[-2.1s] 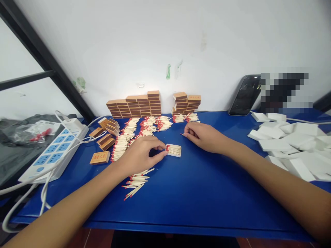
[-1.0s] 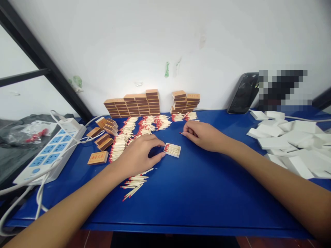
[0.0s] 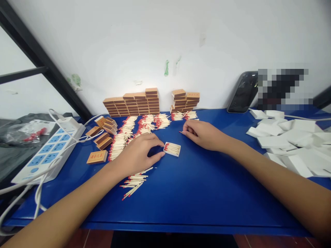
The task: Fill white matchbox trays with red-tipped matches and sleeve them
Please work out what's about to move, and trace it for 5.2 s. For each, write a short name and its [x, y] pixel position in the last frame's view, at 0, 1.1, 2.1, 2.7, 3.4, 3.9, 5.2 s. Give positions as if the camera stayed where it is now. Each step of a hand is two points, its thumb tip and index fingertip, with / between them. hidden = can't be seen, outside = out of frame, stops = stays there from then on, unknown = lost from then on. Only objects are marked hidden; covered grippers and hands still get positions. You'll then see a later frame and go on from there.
white matchbox tray: [172, 149] [172, 149] [170, 148] [168, 147] [171, 150] [170, 146] [175, 129]
orange matchbox sleeve: [97, 157] [97, 157] [97, 157] [97, 157] [97, 157] [97, 158] [145, 122]
red-tipped match: [183, 132] [183, 131] [170, 144] hidden hidden hidden hidden
left hand: [164, 152]/[166, 148] [164, 152]/[164, 150] [168, 155]/[166, 147] [165, 152]/[164, 145] [127, 136]/[124, 132] [98, 162]/[97, 155] [145, 132]/[142, 120]
right hand: [184, 132]/[186, 134] [184, 130]/[186, 133] [173, 143]/[173, 147] [189, 124]/[190, 125] [173, 157]/[174, 148] [172, 152]/[175, 145] [177, 137]/[179, 130]

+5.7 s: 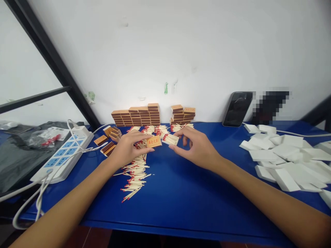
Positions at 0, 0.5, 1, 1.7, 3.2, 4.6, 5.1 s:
white matchbox tray: [170, 139] [169, 140] [169, 147] hidden hidden hidden hidden
orange matchbox sleeve: [154, 142] [155, 144] [157, 147] [154, 137] [120, 108] [125, 108] [125, 108]
white matchbox tray: hidden hidden hidden hidden hidden [247, 145] [228, 134]
left hand: [154, 150]/[154, 136] [156, 153]/[155, 139] [156, 156]/[156, 141] [157, 147]/[151, 135] [128, 115]/[126, 115] [147, 136]/[146, 137] [147, 137]/[146, 138]
right hand: [171, 145]/[175, 138] [170, 146]/[174, 139] [172, 153]/[168, 144] [160, 155]/[161, 131] [170, 152]/[164, 146] [237, 145]/[241, 140] [222, 135]/[225, 133]

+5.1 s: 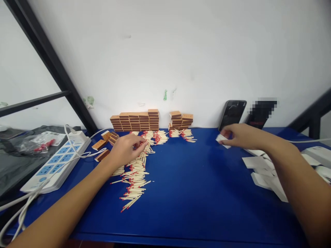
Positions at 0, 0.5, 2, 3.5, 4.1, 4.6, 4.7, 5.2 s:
white matchbox tray: [223, 141] [177, 168] [177, 172] [166, 162] [165, 160] stops
small bunch of matches: hidden hidden [176, 157] [169, 164] hidden hidden hidden hidden
left hand: [146, 143]/[145, 144] [149, 146]/[148, 145] [173, 180]/[175, 174] [166, 170]/[167, 153] [163, 166]/[165, 149] stops
right hand: [219, 142]/[221, 140] [190, 141]/[191, 141] [180, 153]/[181, 156] [173, 161]/[172, 165] [182, 153]/[184, 155] [179, 156]/[180, 156] [177, 157]/[179, 158] [195, 140]/[196, 142]

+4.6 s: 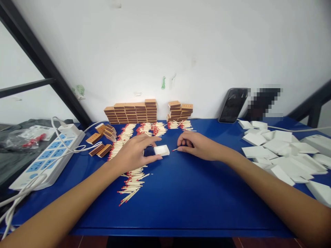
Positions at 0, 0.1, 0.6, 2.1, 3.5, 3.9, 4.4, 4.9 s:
red-tipped match: hidden hidden hidden hidden [186, 134] [169, 146] hidden hidden
right hand: [178, 148]/[180, 149] [177, 149]/[179, 150] [195, 131]/[195, 134] [180, 136]/[180, 135] [190, 134]/[191, 136] [174, 144]/[176, 147] [184, 134]/[186, 134] [190, 133]/[191, 135]

